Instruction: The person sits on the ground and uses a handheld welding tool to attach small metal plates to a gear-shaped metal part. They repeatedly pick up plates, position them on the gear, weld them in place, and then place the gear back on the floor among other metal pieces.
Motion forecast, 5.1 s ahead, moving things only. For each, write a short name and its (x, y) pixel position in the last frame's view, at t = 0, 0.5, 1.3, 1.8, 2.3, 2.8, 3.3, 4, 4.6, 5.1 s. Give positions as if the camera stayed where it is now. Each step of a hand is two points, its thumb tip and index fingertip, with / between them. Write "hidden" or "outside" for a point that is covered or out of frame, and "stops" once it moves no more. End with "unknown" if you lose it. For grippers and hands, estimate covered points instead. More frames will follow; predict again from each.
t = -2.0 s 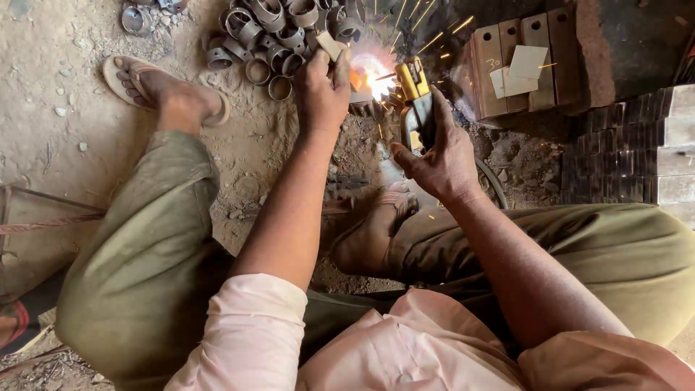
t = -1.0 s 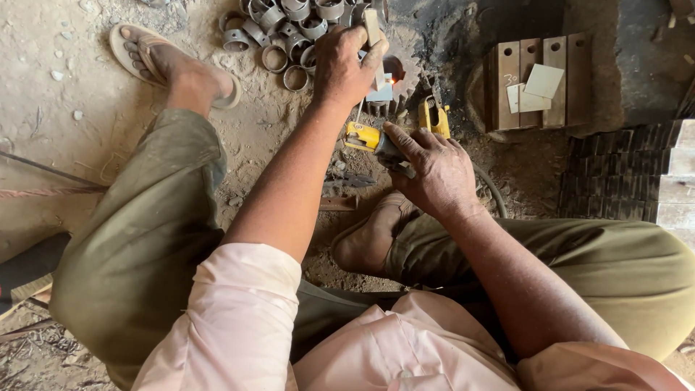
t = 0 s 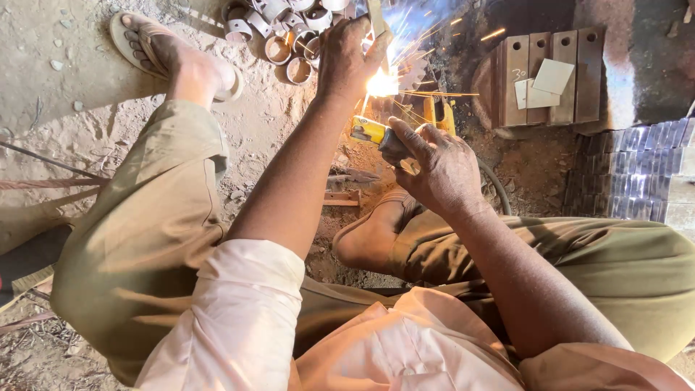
yellow welding electrode holder: (386, 137) (388, 147) (395, 142) (396, 141) (407, 131) (446, 67) (422, 69) (423, 70) (487, 47) (549, 86)
flat metal bar: (376, 24) (376, 29) (372, 33) (369, 23) (362, 29) (345, 72) (347, 81) (344, 82) (344, 77) (294, 114)
left hand: (388, 36)/(374, 27) (385, 40)/(372, 33) (383, 38)/(375, 38) (382, 36)/(372, 33) (375, 37)/(364, 31) (361, 76)/(357, 68) (362, 82)/(356, 75) (361, 79)/(359, 78) (353, 76)/(350, 70) (304, 103)/(298, 107)
right hand: (400, 168)/(394, 117) (403, 177)/(396, 126) (410, 176)/(405, 125) (410, 174)/(405, 125) (416, 165)/(416, 135) (430, 114)/(466, 49) (404, 116)/(443, 51) (409, 118)/(444, 54) (453, 99)/(511, 32) (511, 131)/(558, 69)

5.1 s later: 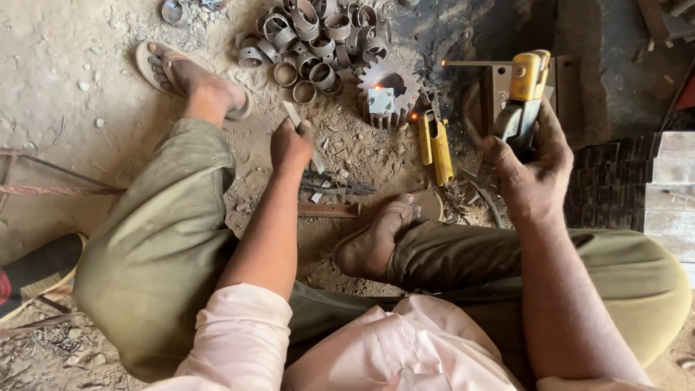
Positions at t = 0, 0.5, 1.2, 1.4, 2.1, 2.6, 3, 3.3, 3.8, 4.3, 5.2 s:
yellow welding electrode holder: (522, 101) (527, 97) (537, 92) (537, 91) (529, 91) (505, 100) (524, 87) (615, 73) outside (639, 73) (628, 69)
flat metal bar: (301, 130) (326, 133) (329, 126) stops
metal pliers: (329, 185) (329, 185) (354, 153) (358, 153) (352, 148) (237, 20) (309, 96) (370, 182) (379, 163) stops
square metal plate with ring: (381, 101) (381, 101) (381, 101) (381, 101) (383, 99) outside outside stops
short steel ring: hidden hidden hidden hidden hidden hidden hidden hidden hidden (302, 18) (385, 99)
left hand: (310, 122)/(304, 126) (326, 183)/(327, 164) (354, 163)/(348, 173) (356, 160)/(348, 171) (357, 154)/(349, 163) (261, 36)/(266, 50) (324, 111)/(328, 123) (376, 193)/(365, 180) (481, 114)/(474, 98) (303, 40)/(299, 8) (385, 116)/(383, 106)
right hand: (490, 139)/(531, 87) (496, 135)/(535, 88) (504, 128)/(539, 83) (504, 127)/(539, 84) (501, 129)/(529, 90) (481, 136)/(507, 96) (499, 125)/(528, 85) (573, 106)/(606, 71) (640, 100)/(675, 78) (600, 104)/(621, 87) (582, 103)/(604, 83)

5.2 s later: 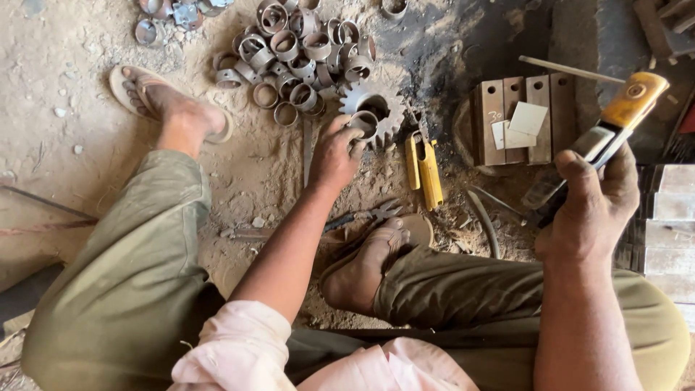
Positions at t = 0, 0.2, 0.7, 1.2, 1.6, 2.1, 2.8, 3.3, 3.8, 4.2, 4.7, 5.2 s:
yellow welding electrode holder: (610, 128) (626, 133) (671, 136) (657, 138) (619, 139) (597, 141) (587, 141) (585, 141) (586, 142) (585, 142) (589, 143) (585, 149)
square metal plate: (528, 118) (528, 118) (528, 118) (485, 122) (352, 120) (353, 131) (353, 131) (353, 131) (354, 130) (355, 130) (360, 128) (360, 128)
short steel ring: (363, 125) (364, 127) (350, 139) stops
left hand: (362, 146)/(359, 136) (365, 146)/(364, 126) (505, 133)/(524, 100) (470, 144)/(472, 113) (352, 141)/(326, 103) (359, 149)/(332, 108) (357, 153)/(329, 110) (357, 151)/(329, 110) (360, 152)/(330, 110) (359, 152)/(330, 111) (360, 152)/(322, 113) (304, 169)/(292, 167)
right hand: (564, 159)/(586, 139) (582, 164)/(609, 135) (621, 158)/(644, 141) (610, 163)/(635, 133) (577, 170)/(597, 152) (557, 177)/(571, 164) (549, 170)/(563, 159) (547, 169)/(564, 152) (547, 169)/(567, 150) (549, 168)/(567, 149) (552, 170)/(569, 158) (549, 172)/(567, 165)

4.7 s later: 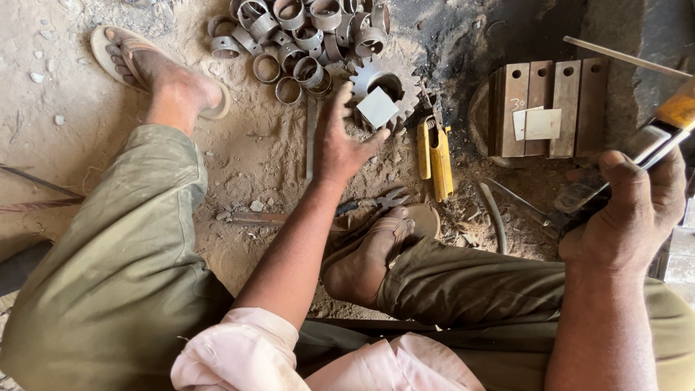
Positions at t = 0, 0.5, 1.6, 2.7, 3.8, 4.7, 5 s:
yellow welding electrode holder: (658, 134) (649, 140) (451, 111) (444, 113) (443, 113) (440, 114) (470, 107)
flat metal bar: (311, 138) (310, 120) (357, 60) (367, 51) (369, 52) (369, 50) (363, 50)
left hand: (380, 132)/(341, 86) (317, 147)/(305, 144) (379, 72)/(375, 71) (386, 68)/(379, 63) (386, 67)/(382, 61) (384, 67)/(379, 56) (382, 63)/(376, 57)
right hand: (607, 163)/(628, 150) (601, 165)/(624, 158) (420, 153)/(474, 97) (414, 156)/(468, 99) (416, 157)/(470, 99) (416, 159)/(464, 102) (438, 155)/(477, 104)

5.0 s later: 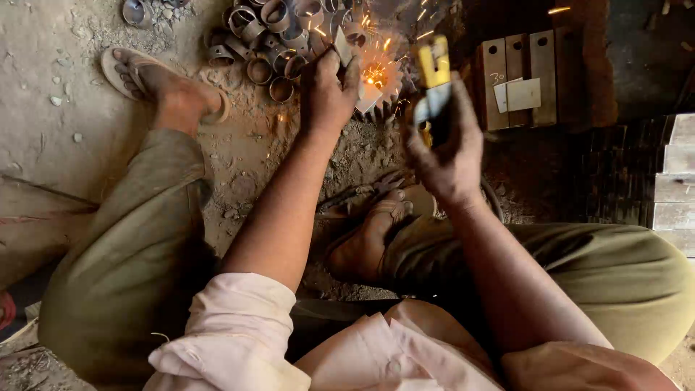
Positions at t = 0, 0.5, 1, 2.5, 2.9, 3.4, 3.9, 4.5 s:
yellow welding electrode holder: (437, 87) (383, 158) (368, 150) (420, 118) (409, 119) (411, 117) (407, 101) (388, 111)
flat metal bar: (344, 49) (348, 51) (343, 48) (343, 47) (342, 47) (338, 42) (329, 112) (325, 125)
left hand: (359, 58)/(353, 54) (363, 57)/(350, 59) (360, 54)/(355, 57) (359, 54)/(354, 56) (358, 53)/(352, 54) (358, 53)/(349, 52) (343, 113)/(340, 104) (347, 119)/(341, 113)
right hand: (413, 134)/(443, 83) (398, 186)/(390, 131) (386, 182)/(373, 128) (410, 157)/(434, 107) (399, 157)/(421, 106) (403, 163)/(417, 122) (391, 145)/(427, 88) (371, 154)/(405, 92)

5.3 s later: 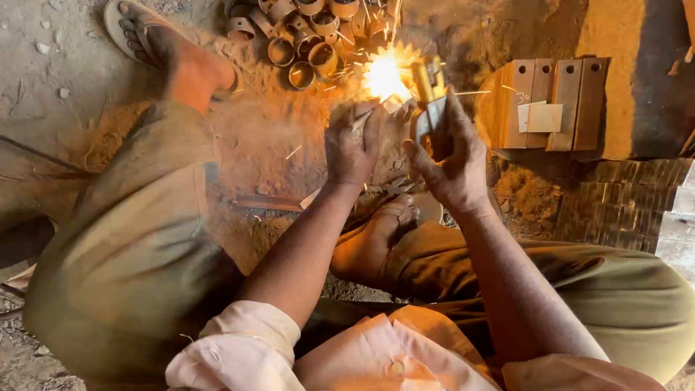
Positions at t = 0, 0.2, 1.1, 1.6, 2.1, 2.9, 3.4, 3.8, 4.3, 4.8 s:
yellow welding electrode holder: (432, 102) (440, 99) (517, 80) (532, 79) (538, 75) (534, 74) (527, 74) (501, 69) (663, 65) (690, 65)
flat metal bar: (365, 117) (365, 118) (314, 118) (310, 122) (310, 122) (310, 122) (310, 122) (310, 122) (310, 122) hidden
metal pliers: (379, 191) (379, 191) (379, 191) (385, 201) (386, 179) (372, 164) (321, 116) outside (354, 175) (354, 195)
square metal plate: (393, 101) (393, 101) (393, 101) (393, 101) (393, 101) (394, 86) (320, 49) outside hidden hidden
short steel ring: hidden hidden (389, 108) (389, 108) (389, 108) (388, 100) (319, 52) outside hidden hidden
left hand: (372, 115)/(370, 109) (375, 113)/(374, 107) (346, 164)/(331, 139) (362, 208)/(360, 199) (369, 181)/(369, 181) (371, 164)/(367, 161) (336, 138)/(324, 119) outside (349, 180)/(351, 166) (348, 91)/(343, 80)
right hand: (406, 144)/(451, 87) (410, 145)/(458, 84) (471, 118)/(525, 69) (483, 115)/(541, 68) (491, 112)/(546, 66) (492, 114)/(542, 67) (490, 110)/(531, 63) (462, 105)/(503, 65) (610, 89)/(652, 62) (633, 86)/(674, 64)

